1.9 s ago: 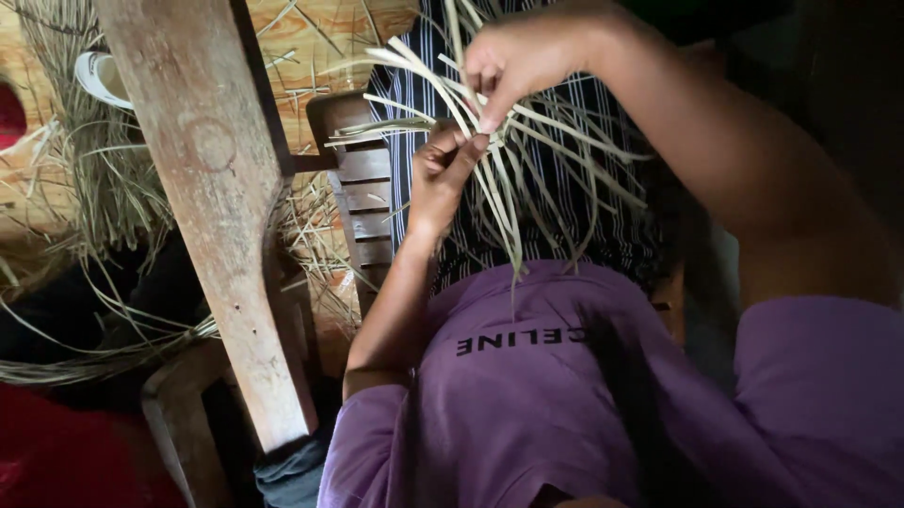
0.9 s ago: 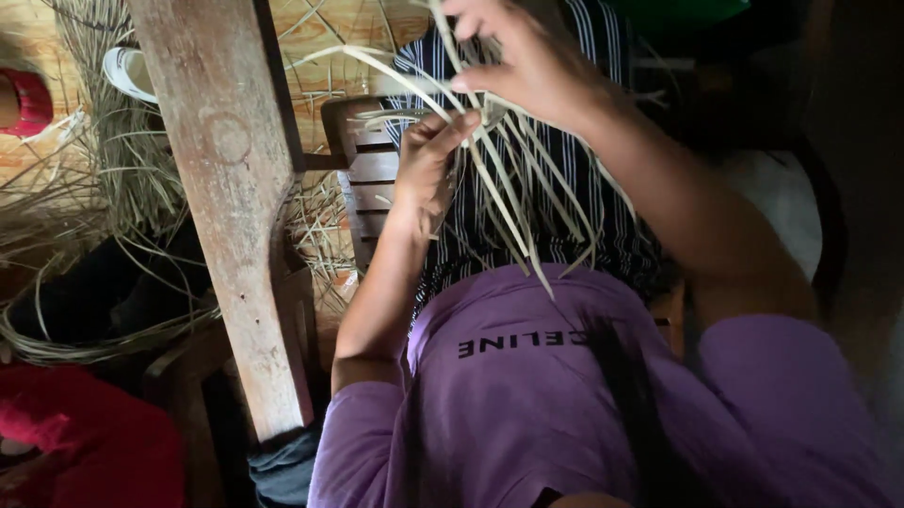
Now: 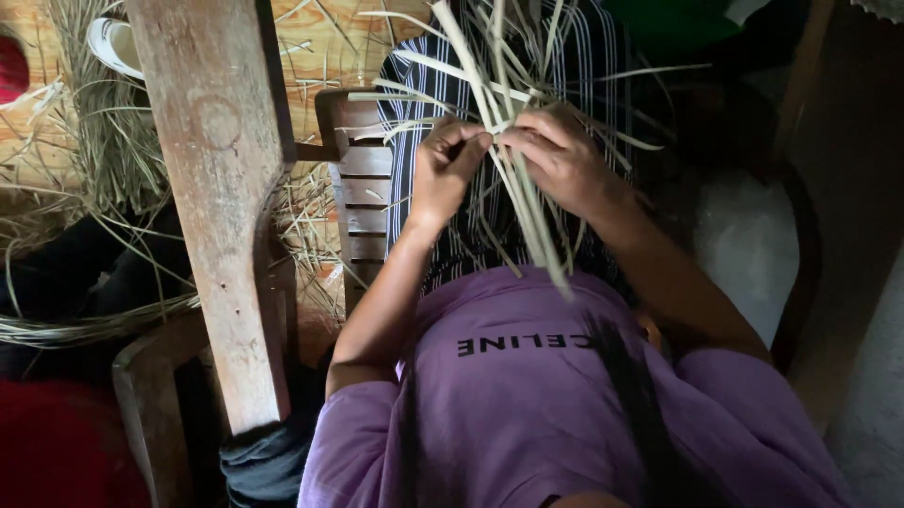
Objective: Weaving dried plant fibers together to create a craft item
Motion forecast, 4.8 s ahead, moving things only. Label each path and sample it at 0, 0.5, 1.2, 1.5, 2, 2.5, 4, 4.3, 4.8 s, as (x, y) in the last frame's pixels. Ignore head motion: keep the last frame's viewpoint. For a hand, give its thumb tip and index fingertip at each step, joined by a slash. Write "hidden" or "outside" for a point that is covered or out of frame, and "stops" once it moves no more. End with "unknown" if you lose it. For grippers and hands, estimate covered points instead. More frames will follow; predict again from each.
partly woven bunch of pale dried fiber strips: (500, 130) (500, 124) (505, 124) (514, 128) (514, 125) (508, 113) (501, 116) (505, 121) (514, 126)
left hand: (489, 138)/(493, 137) (495, 137)/(499, 135) (490, 129)/(491, 134) (506, 138)/(503, 137) (513, 129)/(508, 131) (500, 114)/(505, 114) (493, 117)/(493, 126) (507, 114)/(494, 131) (512, 139)/(509, 135)
right hand: (519, 140)/(501, 134) (498, 119)/(503, 120) (506, 146)/(495, 134) (526, 110)/(518, 113) (516, 114)/(529, 116) (502, 113)/(508, 109) (501, 115)/(513, 118) (500, 158)/(491, 157) (518, 120)/(535, 115)

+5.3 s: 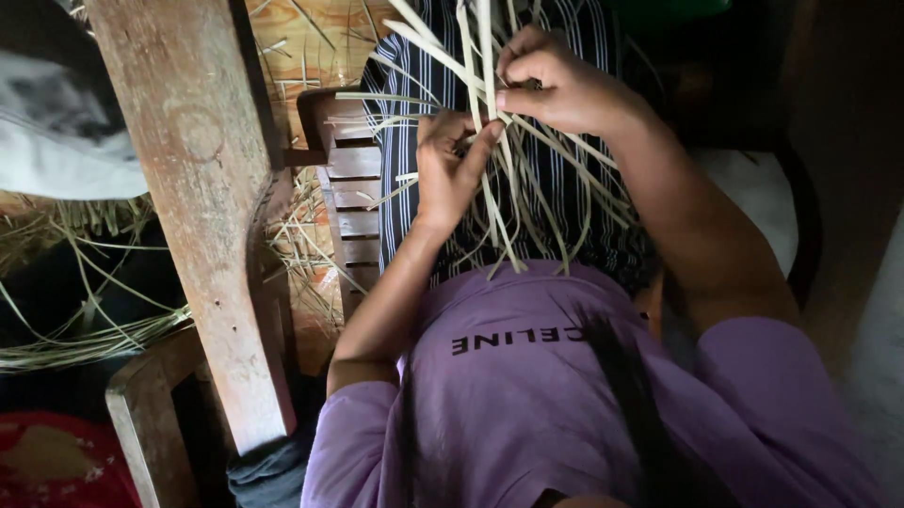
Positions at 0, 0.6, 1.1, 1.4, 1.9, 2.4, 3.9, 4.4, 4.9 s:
partly woven bunch of pale dried fiber strips: (500, 117) (489, 96) (468, 108) (475, 112) (477, 119) (476, 121) (495, 134) (490, 136) (484, 128)
left hand: (498, 127)/(487, 140) (481, 115)/(486, 98) (463, 97)/(436, 105) (392, 136)/(395, 157) (468, 118)/(462, 124) (465, 126)/(469, 140) (492, 144)/(490, 142) (483, 140)/(479, 150) (470, 135)/(477, 145)
right hand: (498, 105)/(500, 107) (496, 100)/(493, 90) (483, 110)/(472, 99) (487, 104)/(478, 93) (484, 111)/(479, 103) (489, 134)/(478, 128) (488, 118)/(488, 122) (485, 110)/(492, 110) (477, 121)/(484, 125)

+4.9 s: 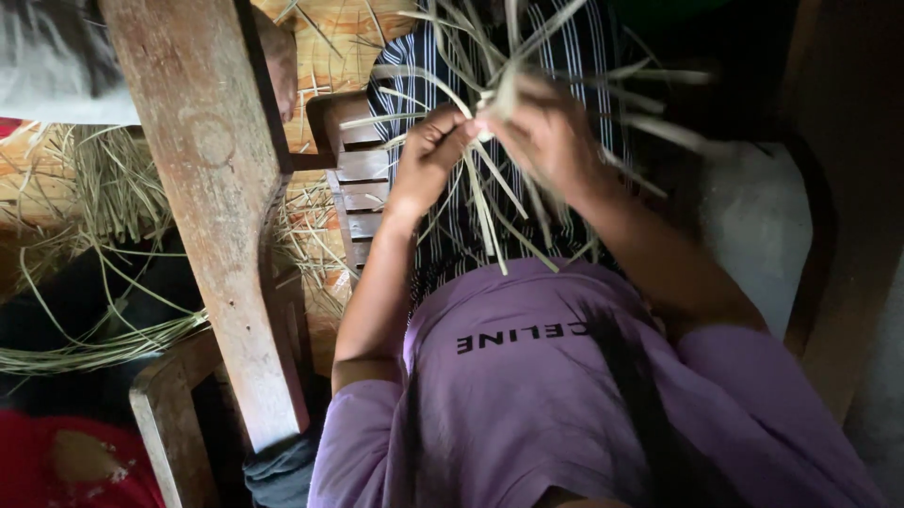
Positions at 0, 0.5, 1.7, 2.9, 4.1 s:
partly woven bunch of pale dried fiber strips: (486, 124) (493, 134) (514, 113) (499, 115) (508, 128)
left hand: (472, 131)/(480, 141) (485, 138)/(481, 153) (505, 136)/(511, 132) (484, 123)/(479, 124) (494, 141)/(499, 147)
right hand: (479, 117)/(486, 120) (492, 124)/(493, 122) (484, 138)/(494, 124) (517, 134)/(503, 120) (515, 141)/(506, 140)

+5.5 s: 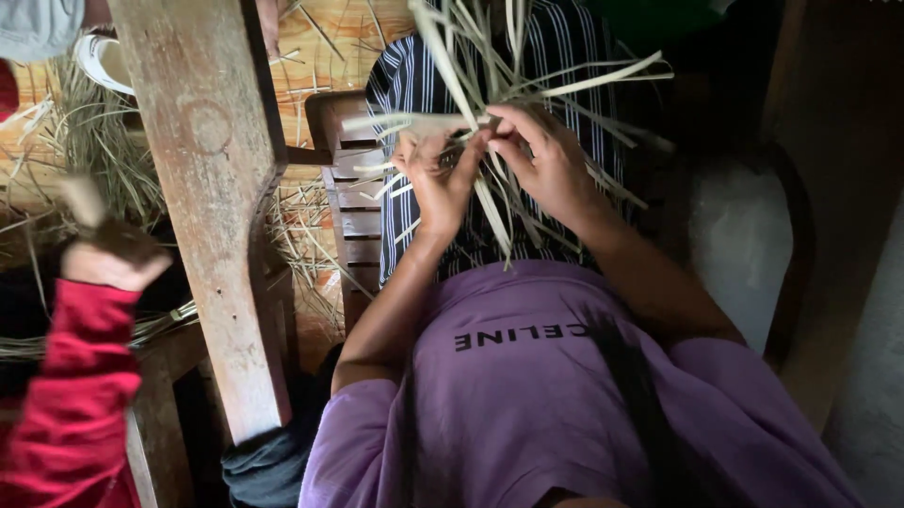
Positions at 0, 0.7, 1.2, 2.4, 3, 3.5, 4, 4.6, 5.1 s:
partly woven bunch of pale dried fiber strips: (489, 130) (485, 134) (484, 125) (484, 138) (485, 144) (483, 130) (476, 125) (483, 134) (470, 127)
left hand: (483, 135)/(469, 130) (309, 126)/(298, 118) (477, 135)/(472, 133) (468, 141)/(474, 152) (477, 145)/(474, 155) (480, 132)/(482, 139) (472, 125)/(481, 132) (464, 133)/(482, 142) (449, 123)/(463, 144)
right hand: (492, 139)/(489, 114) (507, 136)/(483, 116) (506, 154)/(477, 125) (496, 164)/(479, 159) (452, 94)/(475, 83) (485, 110)/(482, 93) (480, 121)/(482, 118) (480, 98)/(500, 90) (472, 149)/(469, 140)

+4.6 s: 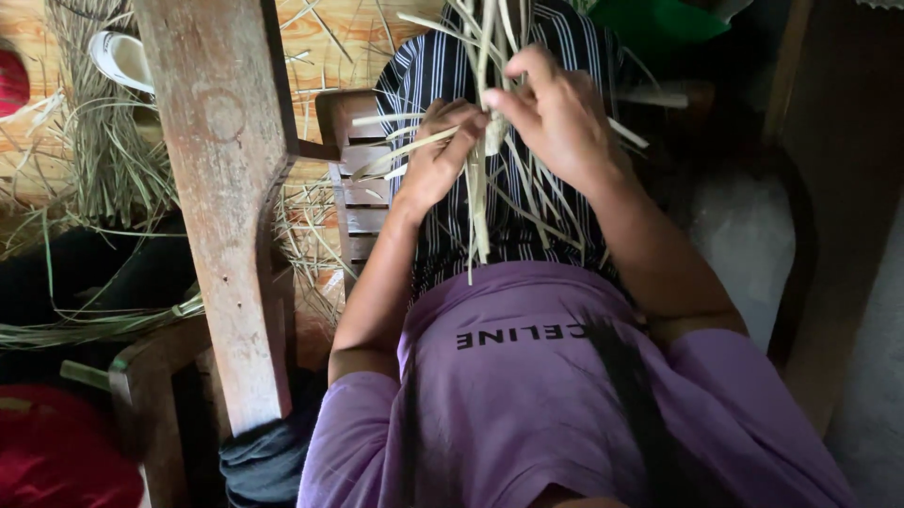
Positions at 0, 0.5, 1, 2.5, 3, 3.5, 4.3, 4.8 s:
partly woven bunch of pale dried fiber strips: (493, 124) (480, 118) (475, 110) (508, 99) (538, 20) (482, 40) (500, 114) (490, 112)
left hand: (474, 123)/(492, 133) (459, 113)/(472, 135) (458, 96)/(471, 111) (477, 43)/(480, 52) (484, 115)/(453, 51) (445, 48)/outside (461, 110)/(420, 73) (450, 113)/(465, 90)
right hand: (492, 87)/(511, 80) (481, 140)/(479, 131) (486, 12)/outside (498, 145)/(498, 120) (518, 57)/outside (517, 134)/(541, 13) (476, 173)/(491, 132) (470, 168)/(497, 120)

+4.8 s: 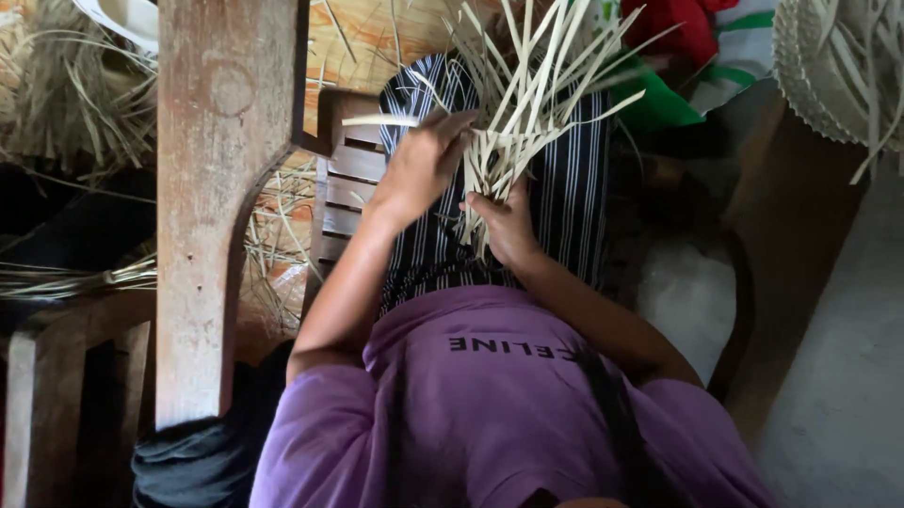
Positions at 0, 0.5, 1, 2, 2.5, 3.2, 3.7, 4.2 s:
partly woven bunch of pale dried fiber strips: (500, 147) (500, 148) (602, 242) (453, 109) (480, 118) (473, 125) stops
left hand: (468, 140)/(487, 122) (478, 124)/(495, 124) (594, 224)/(605, 221) (436, 101)/(428, 107) (461, 120)/(441, 122) (448, 101)/(451, 104) (397, 118)/(398, 88) (427, 143)/(435, 139)
right hand: (467, 194)/(501, 154) (468, 195)/(500, 155) (541, 264)/(582, 238) (404, 213)/(429, 179) (507, 130)/(500, 123) (495, 136)/(500, 141) stops

